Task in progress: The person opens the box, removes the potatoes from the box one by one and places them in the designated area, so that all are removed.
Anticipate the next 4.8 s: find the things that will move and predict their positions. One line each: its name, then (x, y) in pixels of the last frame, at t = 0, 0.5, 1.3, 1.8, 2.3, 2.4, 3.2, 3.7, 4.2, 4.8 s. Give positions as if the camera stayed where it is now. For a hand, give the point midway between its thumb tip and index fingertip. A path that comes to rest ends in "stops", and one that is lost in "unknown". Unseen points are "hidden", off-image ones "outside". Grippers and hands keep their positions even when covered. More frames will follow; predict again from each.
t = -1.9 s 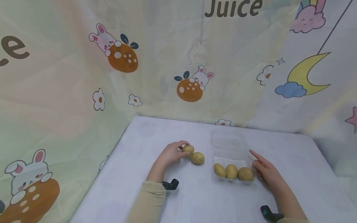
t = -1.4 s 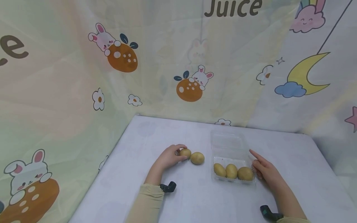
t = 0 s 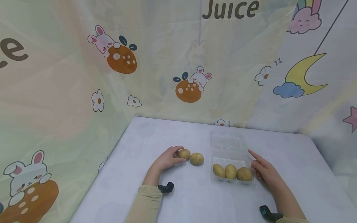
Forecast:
left hand: (186, 155) (186, 153) (212, 148) (231, 159) (245, 168) (247, 169) (248, 174) stops

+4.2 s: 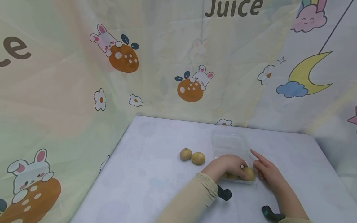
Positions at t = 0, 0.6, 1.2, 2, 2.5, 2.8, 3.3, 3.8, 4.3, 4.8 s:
plump brownish potato: (248, 174) (248, 174) (248, 173) (244, 164) (236, 159) (233, 157) (225, 153) (214, 148) (197, 147) (179, 148)
left hand: (251, 174) (251, 175) (251, 175) (247, 165) (239, 161) (236, 159) (228, 155) (217, 148) (199, 147) (182, 147)

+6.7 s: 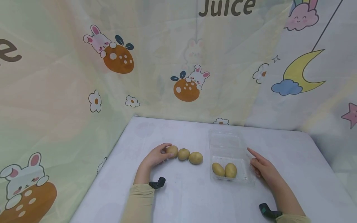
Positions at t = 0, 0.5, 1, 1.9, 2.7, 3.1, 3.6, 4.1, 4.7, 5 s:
left hand: (174, 151) (174, 150) (174, 150) (172, 147) (213, 150) (227, 160) (232, 166) (235, 167) (236, 170) (237, 170)

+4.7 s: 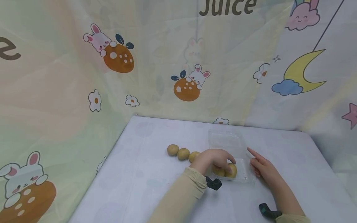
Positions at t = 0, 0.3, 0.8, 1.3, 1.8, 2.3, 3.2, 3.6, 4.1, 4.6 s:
oval yellow potato: (231, 170) (233, 171) (236, 173) (239, 175) (240, 175) (239, 174) (239, 162) (233, 161) (226, 161) (212, 163)
left hand: (236, 170) (237, 171) (239, 172) (242, 173) (242, 175) (240, 173) (240, 163) (235, 161) (229, 161) (214, 164)

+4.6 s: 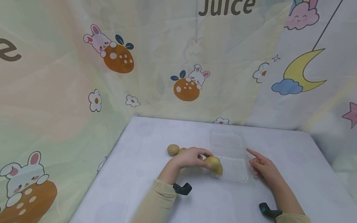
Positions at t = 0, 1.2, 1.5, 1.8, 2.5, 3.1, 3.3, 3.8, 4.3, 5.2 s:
oval yellow potato: (212, 163) (197, 175) stops
left hand: (214, 163) (197, 175) (196, 174) (196, 174) (197, 173) (197, 172) (196, 171) (207, 162) (223, 166) (227, 166)

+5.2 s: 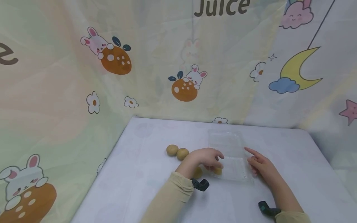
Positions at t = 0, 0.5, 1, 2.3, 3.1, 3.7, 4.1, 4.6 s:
slender yellow potato: (218, 170) (218, 170) (219, 170) (220, 166) (220, 159) (213, 154) (199, 155) (186, 157)
left hand: (225, 165) (226, 167) (225, 170) (224, 168) (223, 159) (215, 154) (201, 154) (187, 157)

